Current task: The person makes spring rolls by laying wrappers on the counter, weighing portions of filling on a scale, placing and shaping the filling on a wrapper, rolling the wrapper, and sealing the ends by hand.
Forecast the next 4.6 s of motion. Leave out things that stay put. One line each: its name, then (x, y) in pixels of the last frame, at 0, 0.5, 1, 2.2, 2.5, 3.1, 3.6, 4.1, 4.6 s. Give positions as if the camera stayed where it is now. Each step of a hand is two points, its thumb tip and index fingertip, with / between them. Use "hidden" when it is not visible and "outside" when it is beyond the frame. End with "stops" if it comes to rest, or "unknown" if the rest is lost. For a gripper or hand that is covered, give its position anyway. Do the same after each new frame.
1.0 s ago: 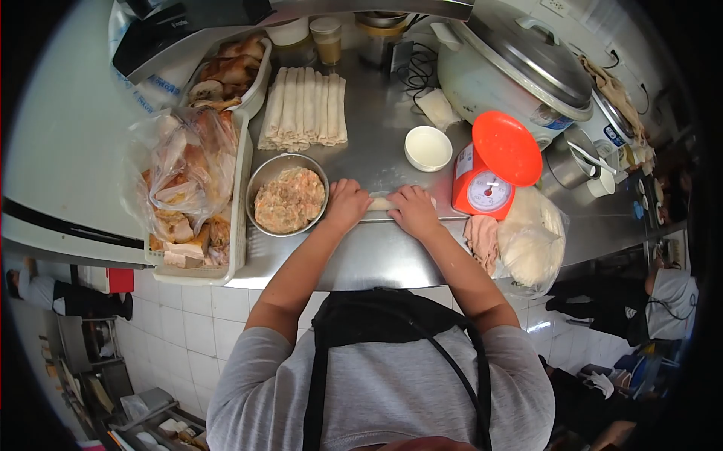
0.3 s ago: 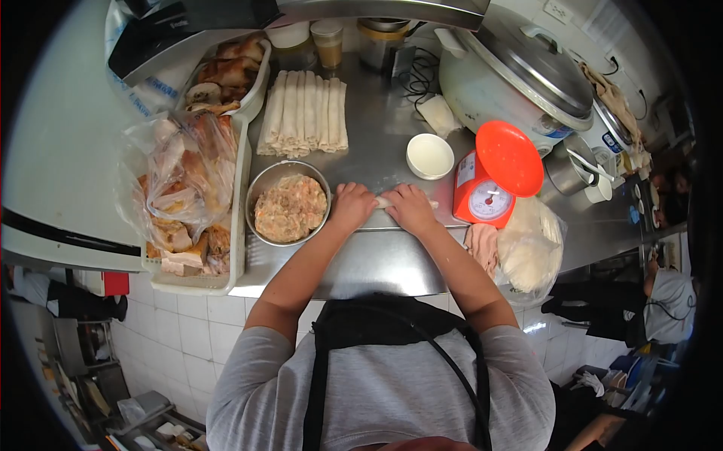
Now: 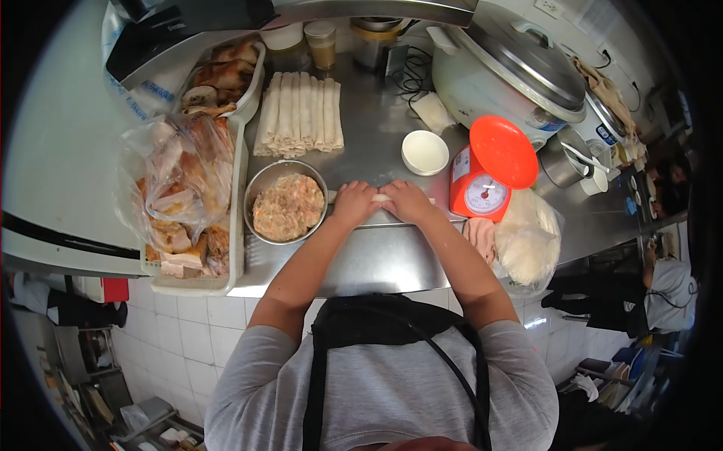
long pale spring roll: (381, 198) (368, 220) (405, 221) (415, 222) (412, 220) (405, 219) (401, 197) (418, 236) (405, 231)
left hand: (378, 208)/(376, 196) (374, 236)/(370, 235) (418, 191)/(415, 187) (423, 213)/(424, 200) (418, 216)/(422, 203) (426, 204)/(420, 204) (302, 157)/(330, 156) (446, 237)/(452, 217) (431, 222)/(430, 212)
right hand: (384, 206)/(383, 194) (390, 239)/(386, 225) (434, 228)/(431, 198) (429, 213)/(430, 206) (435, 227)/(428, 220) (423, 232)/(431, 196) (456, 223)/(455, 207) (441, 226)/(436, 202) (445, 234)/(430, 218)

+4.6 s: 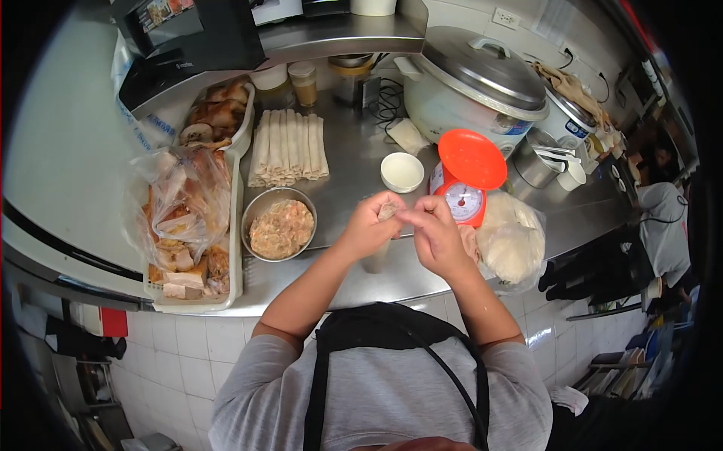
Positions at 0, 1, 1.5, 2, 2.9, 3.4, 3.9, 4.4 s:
left hand: (404, 220)/(402, 211) (403, 217)/(395, 199) (404, 238)/(405, 219) (397, 221)/(393, 212) (399, 221)/(395, 213) (401, 208)/(397, 194) (404, 222)/(399, 211) (404, 220)/(399, 215)
right hand: (418, 228)/(400, 212) (405, 219)/(404, 209) (401, 231)/(403, 225) (397, 221)/(397, 213) (413, 225)/(392, 211) (373, 245)/(367, 226) (401, 220)/(399, 208) (391, 242)/(395, 218)

